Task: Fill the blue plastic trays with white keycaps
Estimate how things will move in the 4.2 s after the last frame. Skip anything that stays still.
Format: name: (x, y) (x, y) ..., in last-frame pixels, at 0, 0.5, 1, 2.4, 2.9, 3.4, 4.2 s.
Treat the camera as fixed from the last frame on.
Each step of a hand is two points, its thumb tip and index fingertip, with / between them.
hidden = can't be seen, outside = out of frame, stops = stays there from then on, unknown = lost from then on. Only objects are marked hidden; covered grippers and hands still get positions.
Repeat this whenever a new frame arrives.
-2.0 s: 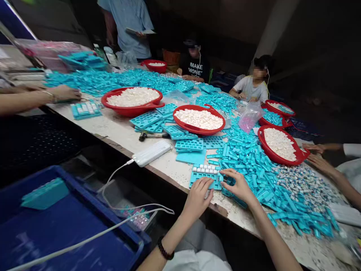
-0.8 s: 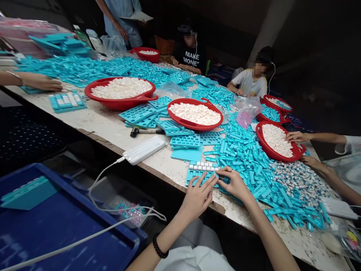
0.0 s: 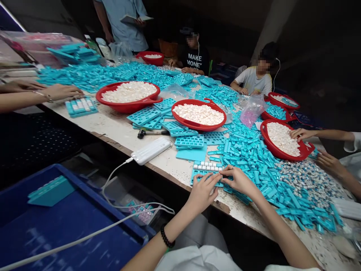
left hand: (216, 186)/(222, 177) (217, 186)/(223, 177) (217, 186)/(225, 178) (221, 187)/(224, 177) (221, 185)/(221, 168) (216, 192)/(219, 167) (223, 184)/(220, 160)
right hand: (221, 180)/(215, 175) (222, 181)/(216, 174) (221, 179)/(217, 173) (218, 172)/(218, 165) (229, 169)/(226, 166) (224, 181)/(220, 182) (223, 175)/(220, 169)

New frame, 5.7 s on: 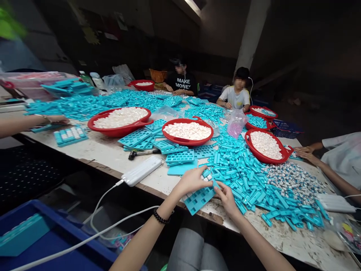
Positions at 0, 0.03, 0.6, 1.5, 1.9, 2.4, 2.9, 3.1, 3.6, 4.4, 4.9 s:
blue plastic keyboard tray: (199, 196) (198, 196) (201, 198) (203, 199) (206, 201) (208, 199) (206, 204) (205, 203) (206, 206) stops
left hand: (211, 182)/(209, 172) (211, 182)/(210, 172) (216, 180)/(212, 175) (205, 208)/(198, 189) (209, 215)/(204, 193) (207, 200)/(203, 190) (207, 192)/(205, 179) (208, 191)/(204, 179) (208, 195)/(207, 186) (213, 206)/(206, 194) (210, 201)/(206, 193)
right hand: (214, 186)/(209, 183) (214, 186)/(209, 183) (215, 185)/(211, 182) (208, 207)/(210, 192) (207, 207)/(208, 194) (208, 199)/(208, 189) (212, 191)/(210, 182) (215, 186)/(213, 180) (212, 198)/(211, 187) (222, 201)/(216, 197) (221, 200)/(214, 195)

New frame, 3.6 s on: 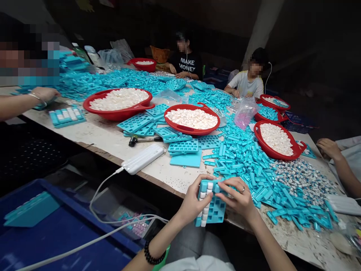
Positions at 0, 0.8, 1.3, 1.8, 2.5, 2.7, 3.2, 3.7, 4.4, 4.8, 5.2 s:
blue plastic keyboard tray: (212, 202) (215, 201) (214, 202) (212, 206) (212, 206) (212, 201) (204, 202) (203, 196) stops
small blue keycap: hidden hidden hidden hidden hidden hidden hidden (297, 195) (240, 196) hidden hidden
left hand: (214, 191)/(213, 181) (220, 203)/(212, 190) (216, 198)/(211, 189) (216, 199)/(211, 187) (216, 192)/(210, 187) (214, 202)/(209, 192) (211, 184)/(209, 177) (222, 193)/(227, 179) (203, 200)/(205, 195) (206, 210)/(205, 207) (191, 192)/(191, 189)
right hand: (218, 194)/(218, 184) (230, 199)/(225, 196) (228, 198)/(222, 194) (218, 198)/(219, 187) (220, 190)/(220, 185) (217, 202)/(219, 191) (247, 191)/(241, 182) (291, 190)/(292, 194) (236, 198)/(235, 194) (208, 212)/(205, 207) (224, 195)/(219, 196)

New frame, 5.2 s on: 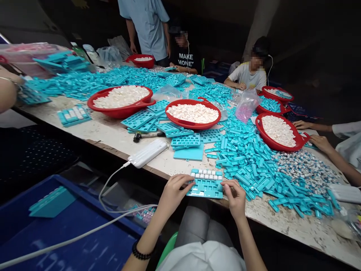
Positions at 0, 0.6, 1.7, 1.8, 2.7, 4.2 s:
right hand: (226, 184)/(221, 186) (223, 184)/(219, 187) (219, 165)/(218, 166) (219, 165)/(217, 165) (213, 163)/(210, 160) (208, 172)/(208, 171)

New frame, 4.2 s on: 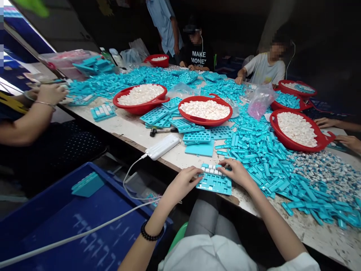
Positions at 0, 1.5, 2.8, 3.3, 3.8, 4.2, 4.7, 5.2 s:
blue plastic keyboard tray: (215, 179) (206, 179) (214, 178) (217, 177) (215, 179) (217, 176) (213, 174) (213, 174)
small blue keycap: hidden hidden hidden (301, 173) (264, 170) (229, 167) hidden hidden
left hand: (203, 177)/(205, 174) (199, 184)/(205, 173) (202, 183)/(205, 171) (203, 180)/(207, 169) (204, 184)/(206, 171) (209, 182)/(208, 170) stops
right hand: (218, 168)/(217, 166) (206, 177)/(201, 172) (231, 173)/(224, 164) (298, 170)/(298, 169) unknown

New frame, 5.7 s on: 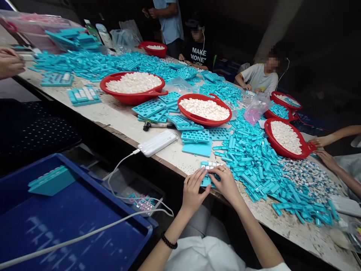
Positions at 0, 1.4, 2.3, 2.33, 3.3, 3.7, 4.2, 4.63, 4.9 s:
handful of white keycaps: hidden (214, 112) (212, 150) (212, 150) (217, 157) stops
white keycap: hidden hidden hidden hidden (214, 149) (219, 151) (219, 167) (209, 174) (209, 175)
right hand: (210, 175)/(207, 172) (211, 108)/(217, 106) (208, 145)/(211, 154) (209, 145)/(211, 154) (216, 148)/(214, 148) (219, 152)/(218, 149) (219, 168)/(217, 167) (211, 176)/(208, 174) (211, 176)/(208, 174)

